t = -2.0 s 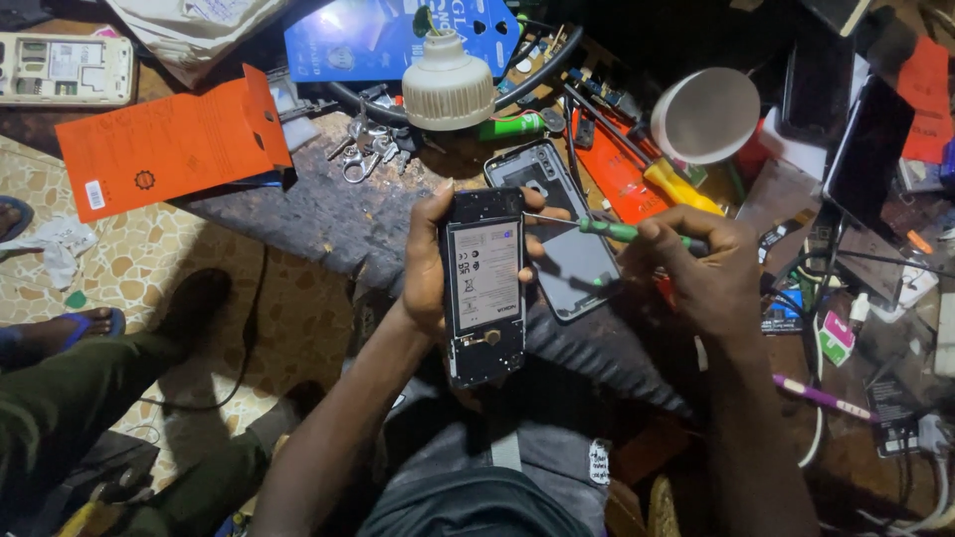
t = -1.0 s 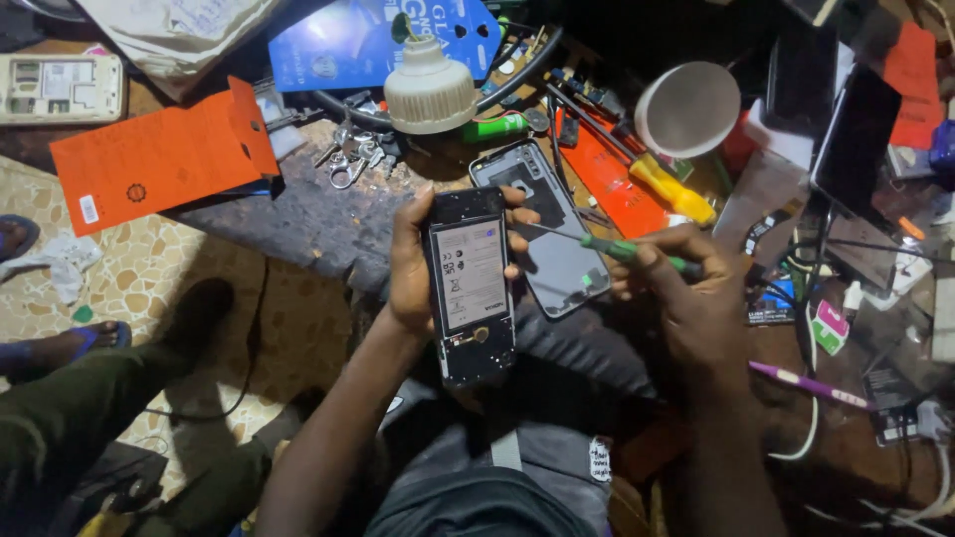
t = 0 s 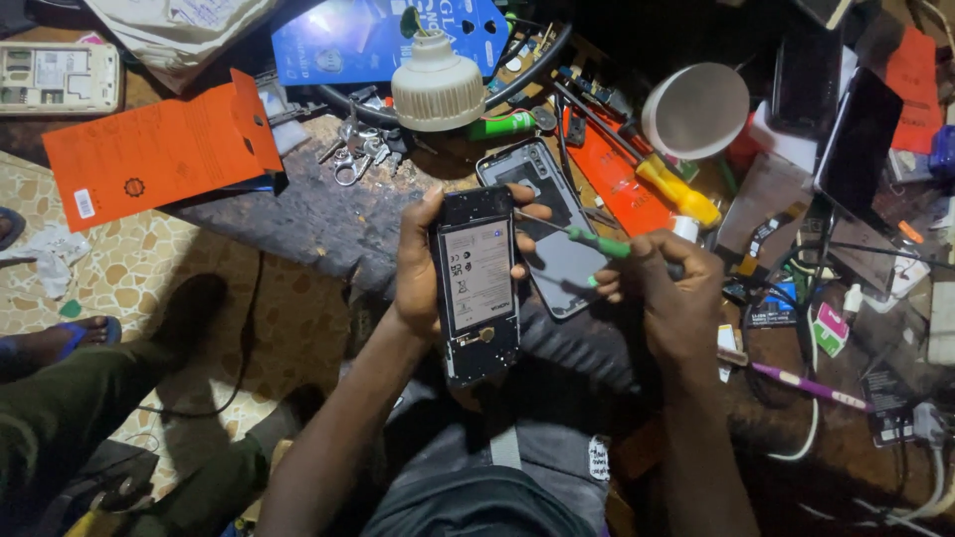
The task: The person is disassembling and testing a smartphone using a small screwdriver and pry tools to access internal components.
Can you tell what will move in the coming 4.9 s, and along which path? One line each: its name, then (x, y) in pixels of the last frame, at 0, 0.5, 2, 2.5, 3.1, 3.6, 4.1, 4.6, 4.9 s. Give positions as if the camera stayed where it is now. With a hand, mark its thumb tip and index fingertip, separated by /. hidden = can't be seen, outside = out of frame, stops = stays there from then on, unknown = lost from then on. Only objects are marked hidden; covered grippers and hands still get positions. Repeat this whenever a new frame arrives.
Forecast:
black smartphone: (477, 285) (455, 439) (490, 472) (491, 470) (495, 469) (498, 468) (500, 463) (486, 467) (483, 469)
small green screwdriver: (609, 246) (590, 396) (559, 454) (559, 449) (557, 450) (556, 448) (568, 445) (576, 449) (581, 448)
left hand: (440, 192)/(531, 190) (387, 358)/(479, 338) (511, 413)/(507, 405) (521, 407)/(517, 408) (525, 406)/(524, 402) (527, 401)/(518, 407) (524, 394)/(516, 395) (471, 369)/(523, 398) (465, 370)/(528, 399)
right hand: (638, 231)/(622, 261) (618, 417)/(589, 384) (577, 462)/(561, 464) (578, 455)/(557, 459) (574, 457)/(558, 461) (573, 456)/(561, 459) (566, 447)/(583, 437) (570, 453)/(592, 439) (573, 460)/(596, 444)

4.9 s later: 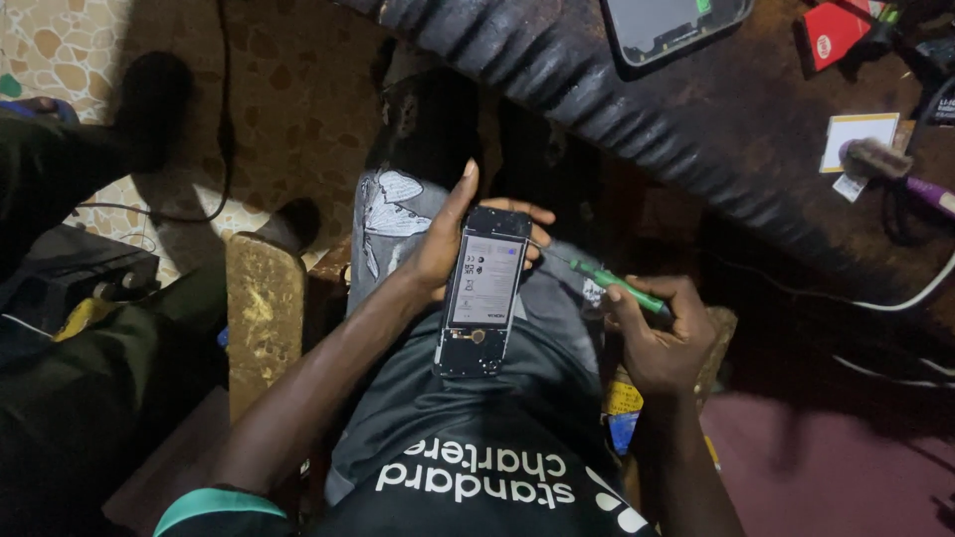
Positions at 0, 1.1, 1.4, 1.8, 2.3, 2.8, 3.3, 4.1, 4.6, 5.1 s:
black smartphone: (483, 292) (487, 295) (487, 296) (485, 305) (474, 315) (465, 314) stops
small green screwdriver: (609, 280) (610, 273) (614, 278) (623, 280) (620, 295) (599, 300) (597, 303) (595, 302) (595, 300) (570, 298)
left hand: (469, 165)/(551, 214) (488, 178)/(552, 220) (498, 180)/(553, 223) (528, 250)/(543, 233) (533, 280)/(535, 255) (531, 282)/(539, 267) (528, 279)/(536, 265) (525, 278)/(534, 266) (526, 280)/(533, 268) (523, 286)/(532, 272)
right hand: (596, 293)/(630, 278) (624, 264)/(626, 286) (628, 267)/(624, 288) (629, 275)/(636, 278) (630, 294)/(638, 291) (612, 305)/(619, 298) (609, 306)/(621, 299) (606, 307)/(621, 301) (596, 309)/(622, 302) (577, 311)/(584, 295)

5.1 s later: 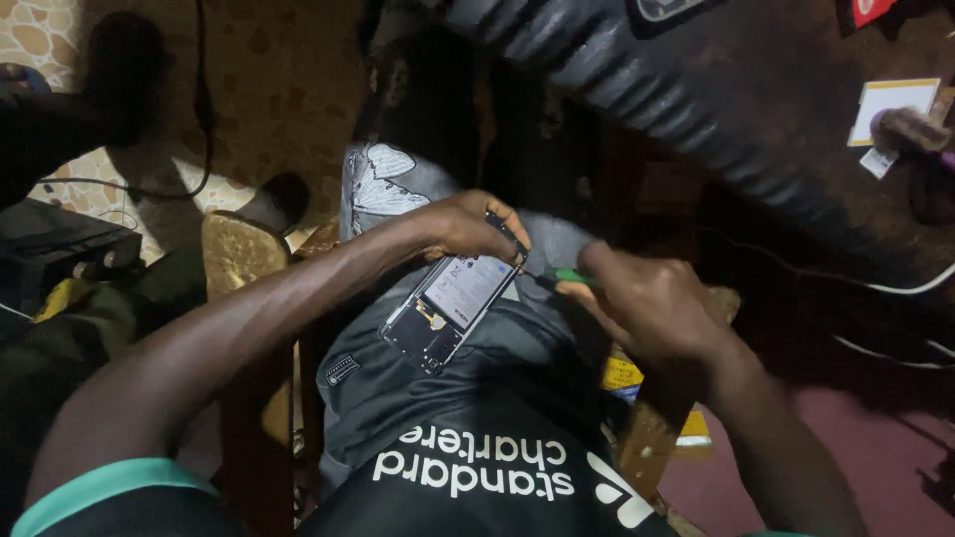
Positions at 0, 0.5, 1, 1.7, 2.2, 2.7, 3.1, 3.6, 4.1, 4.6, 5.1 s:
black smartphone: (457, 298) (449, 295) (525, 89) (523, 20) (517, 30) (517, 28) (520, 23) (502, 16) (493, 5) (513, 255) (500, 286)
small green screwdriver: (569, 276) (554, 272) outside outside outside outside outside outside outside stops
left hand: (519, 263)/(528, 248) (502, 201)/(522, 226) outside outside outside outside outside outside outside (331, 250)/(404, 150) (456, 198)/(576, 297)
right hand: (576, 290)/(584, 273) (566, 298)/(574, 285) (898, 29)/outside outside outside outside outside outside (640, 174)/(693, 120) (612, 230)/(590, 200) (592, 139)/(546, 165)

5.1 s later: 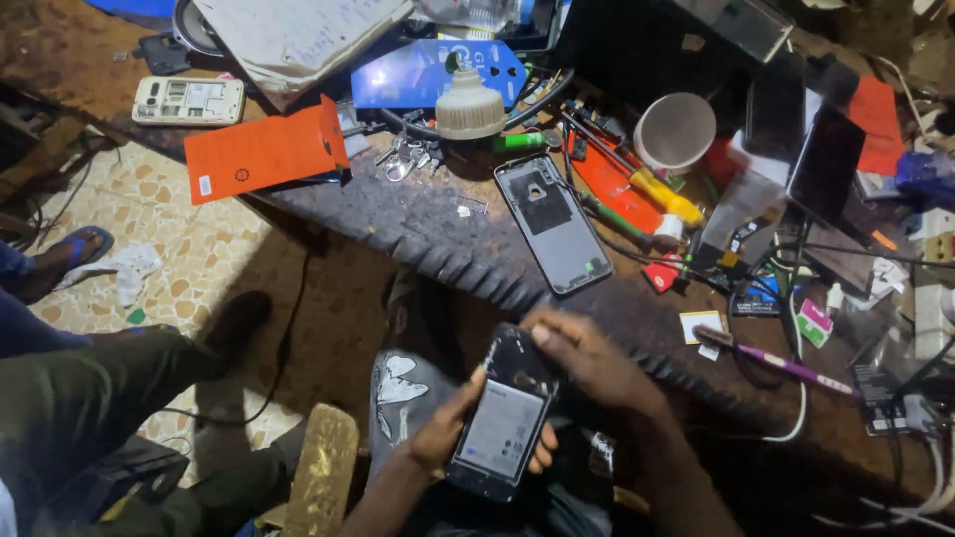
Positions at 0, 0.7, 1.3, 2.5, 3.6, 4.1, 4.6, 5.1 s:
black smartphone: (504, 413) (491, 347) (500, 331) (531, 274) (534, 271) (537, 264) (559, 183) (578, 113)
grey phone back cover: (552, 224) (550, 219) (602, 224) (530, 270) (535, 269) (537, 262) (559, 184) (578, 116)
left hand: (480, 369)/(551, 428) (482, 327)/(525, 328) (466, 303)/(531, 311) (540, 244)/(561, 246) (482, 244)/(548, 228) (505, 244)/(577, 244) (535, 136)/(578, 133) (577, 26)/(561, 38)
right hand: (535, 332)/(521, 348) (540, 274)/(563, 270) (663, 241)/(652, 252) (581, 298)/(586, 306) (531, 334)/(568, 266) (535, 333)/(567, 263) (559, 257)/(577, 190) (582, 185)/(594, 139)

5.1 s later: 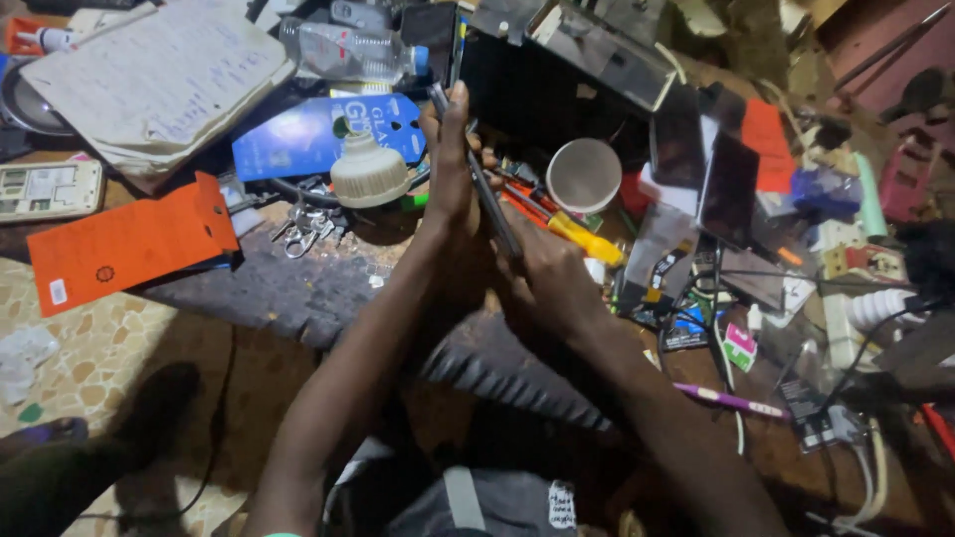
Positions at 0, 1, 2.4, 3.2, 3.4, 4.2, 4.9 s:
black smartphone: (477, 176) (506, 186) (497, 183) (505, 195) (539, 243) (541, 264) (484, 166)
left hand: (460, 92)/(454, 97) (502, 147)/(483, 123) (438, 118)/(531, 126) (461, 136)/(551, 153) (519, 190)/(581, 208) (535, 225)/(560, 224) (503, 129)/(481, 104)
right hand: (492, 250)/(497, 202) (520, 213)/(526, 216) (509, 281)/(498, 255) (588, 184)/(577, 173) (604, 189)/(586, 176) (590, 187)/(574, 166) (518, 210)/(512, 213)

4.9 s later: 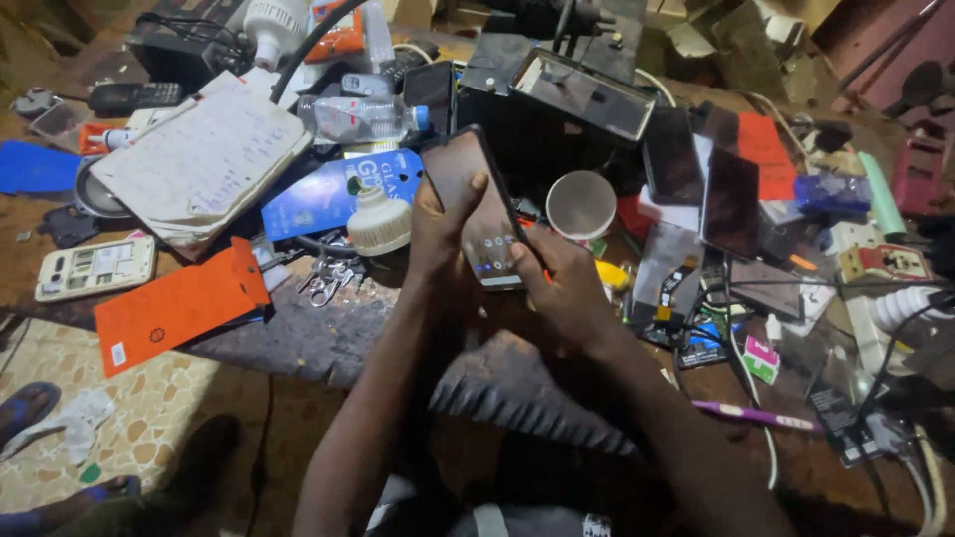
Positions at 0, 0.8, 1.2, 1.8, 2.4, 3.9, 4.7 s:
black smartphone: (477, 209) (507, 232) (507, 239) (526, 255) (459, 210) (452, 203) (442, 198)
left hand: (490, 175)/(469, 154) (535, 211)/(507, 175) (521, 205)/(509, 179) (538, 224)/(531, 189) (433, 162)/(434, 137) (416, 174)/(418, 153) (406, 176)/(423, 163)
right hand: (512, 245)/(508, 248) (518, 237)/(534, 249) (515, 237)/(545, 257) (535, 211)/(558, 239) (488, 281)/(520, 285) (474, 274)/(505, 275) (473, 287)/(493, 288)

